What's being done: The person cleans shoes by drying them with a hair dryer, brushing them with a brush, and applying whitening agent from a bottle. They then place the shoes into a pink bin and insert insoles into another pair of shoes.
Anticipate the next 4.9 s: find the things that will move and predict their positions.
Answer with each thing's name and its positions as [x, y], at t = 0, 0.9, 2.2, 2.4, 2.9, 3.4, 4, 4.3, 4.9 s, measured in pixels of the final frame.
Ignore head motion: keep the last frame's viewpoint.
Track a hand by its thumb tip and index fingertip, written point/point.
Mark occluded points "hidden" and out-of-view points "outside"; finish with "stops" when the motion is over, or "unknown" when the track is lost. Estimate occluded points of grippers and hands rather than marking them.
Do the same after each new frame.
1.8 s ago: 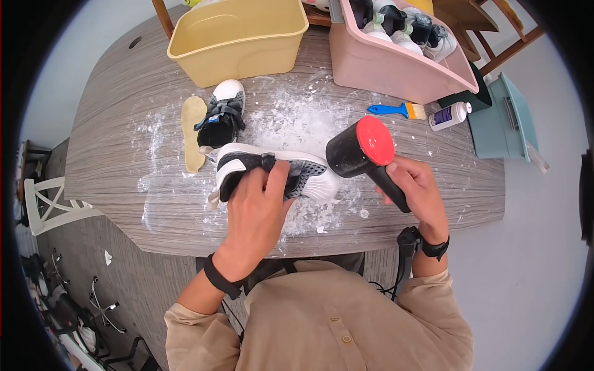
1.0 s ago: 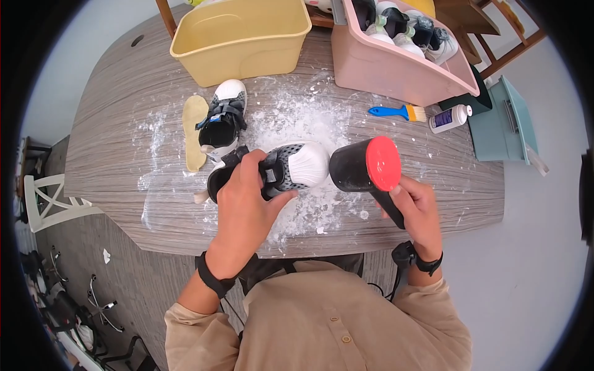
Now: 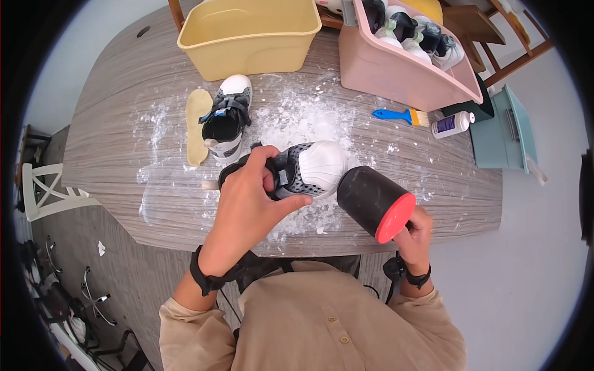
black and red hair dryer: [376, 205] [371, 214] [386, 207] [390, 205] [395, 198] stops
left hand: [304, 202]/[275, 158] [302, 202]/[274, 155] [298, 206]/[281, 163] [298, 208]/[284, 165] [301, 212]/[289, 172] [301, 211]/[287, 169] [298, 211]/[287, 168] [298, 212]/[291, 172] [285, 211]/[303, 187]
right hand: [388, 225]/[385, 211] [379, 233]/[378, 206] [389, 229]/[391, 212] [392, 228]/[394, 215] [400, 220]/[394, 211] [405, 216]/[391, 213] stops

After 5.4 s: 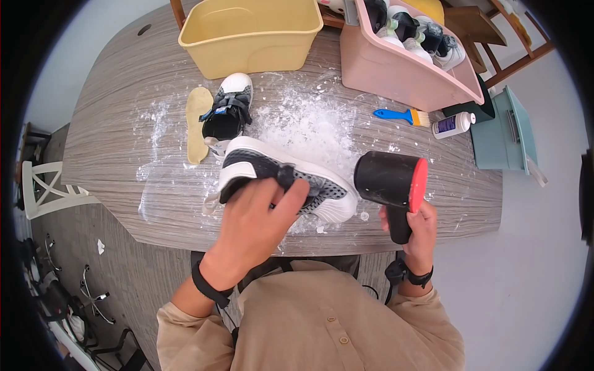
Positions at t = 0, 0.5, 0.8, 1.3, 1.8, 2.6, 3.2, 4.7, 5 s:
black and red hair dryer: [392, 186] [393, 198] [392, 198] [391, 197] [386, 197] [388, 196] [384, 194] [386, 199] [385, 199]
left hand: [288, 210]/[302, 184] [294, 212]/[286, 171] [291, 211]/[287, 173] [280, 208]/[298, 187] [277, 210]/[304, 194] unknown
right hand: [409, 206]/[391, 200] [409, 219]/[392, 215] [408, 219]/[392, 215] [408, 217]/[392, 215] [403, 215]/[388, 213] [406, 214]/[389, 211] [403, 211]/[387, 209] [402, 217]/[388, 214] [402, 219]/[388, 212]

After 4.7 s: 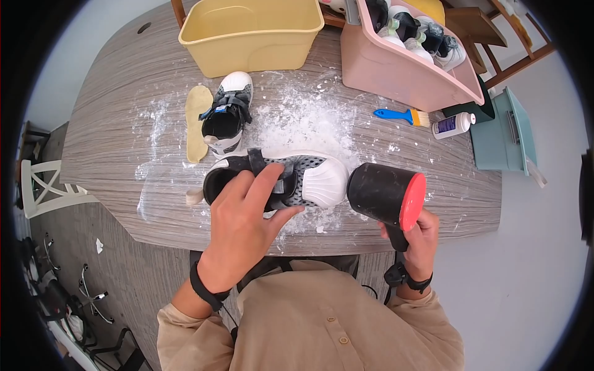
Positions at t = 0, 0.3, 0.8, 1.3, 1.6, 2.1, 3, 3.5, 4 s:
black and red hair dryer: [386, 198] [385, 199] [389, 200] [391, 196] [390, 194] [389, 201] [387, 210] [385, 211] [378, 215]
right hand: [403, 217]/[389, 214] [403, 220]/[388, 212] [402, 221]/[389, 216] [409, 217]/[391, 213] [406, 216]/[390, 211] [398, 223]/[389, 214] [392, 231]/[389, 222] [387, 234]/[388, 224] [381, 238]/[382, 227]

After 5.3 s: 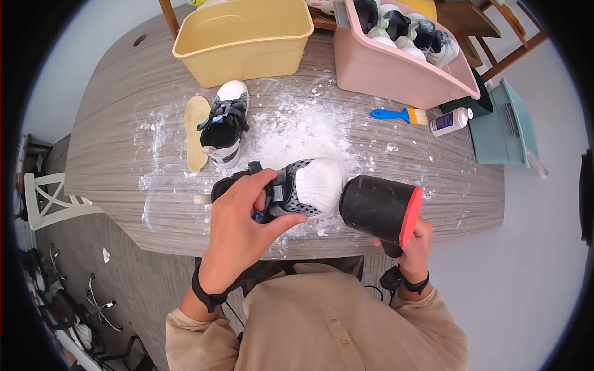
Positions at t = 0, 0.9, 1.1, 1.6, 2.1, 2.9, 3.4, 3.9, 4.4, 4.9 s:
black and red hair dryer: [381, 211] [388, 205] [388, 203] [383, 203] [379, 205] [375, 196] [355, 211] [350, 213] [345, 218] [340, 222]
black and white sneaker: [281, 190] [278, 188] [278, 188] [271, 180] [271, 170] [287, 180] [283, 184] [294, 180] [293, 183] [287, 184]
left hand: [299, 219]/[273, 178] [293, 223]/[277, 180] [290, 222]/[278, 183] [280, 218]/[282, 186] [275, 209]/[286, 184] [275, 204]/[293, 188] [272, 212]/[293, 187] [310, 208]/[309, 190] [303, 202]/[303, 190] [296, 200]/[294, 187]
right hand: [396, 229]/[383, 225] [412, 222]/[387, 216] [413, 221]/[387, 216] [409, 217]/[383, 216] [406, 220]/[381, 218] [399, 211]/[377, 207] [375, 220]/[357, 214] [369, 220]/[352, 216] [363, 227]/[349, 225] [359, 231]/[345, 226]

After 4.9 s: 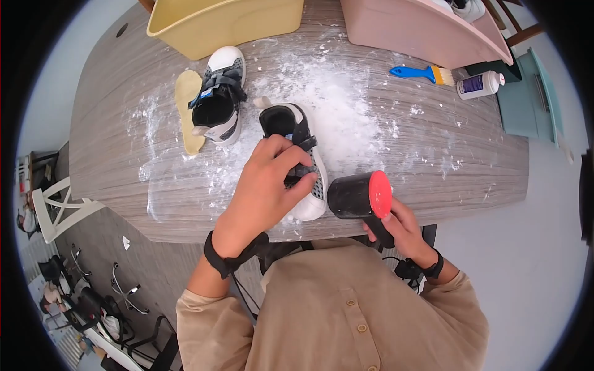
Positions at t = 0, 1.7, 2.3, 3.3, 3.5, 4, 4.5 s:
black and red hair dryer: [361, 199] [358, 204] [357, 168] [345, 133] [342, 119] [325, 95] [349, 158]
left hand: [308, 178]/[305, 164] [301, 180]/[295, 167] [305, 180]/[298, 169] [303, 179]/[298, 167] [300, 179]/[298, 166] [294, 179]/[295, 141] [297, 179]/[294, 139]
right hand: [382, 211]/[366, 204] [380, 219]/[367, 219] [381, 182]/[364, 181] [368, 145]/[355, 153] [366, 131]/[349, 138] [350, 101]/[338, 121] [374, 169]/[359, 183]

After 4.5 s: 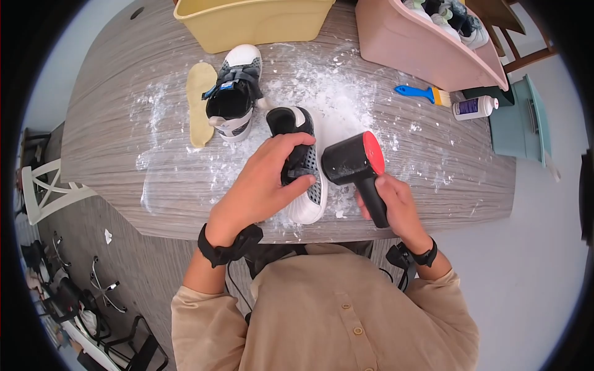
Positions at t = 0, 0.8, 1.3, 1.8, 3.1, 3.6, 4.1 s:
black and red hair dryer: [355, 165] [361, 207] [362, 202] [362, 188] [357, 166] [356, 161] [359, 172]
right hand: [379, 177]/[362, 189] [380, 222]/[368, 221] [380, 218]/[368, 213] [382, 205]/[369, 200] [378, 182]/[363, 177] [377, 175]/[362, 174] [380, 187]/[364, 184]

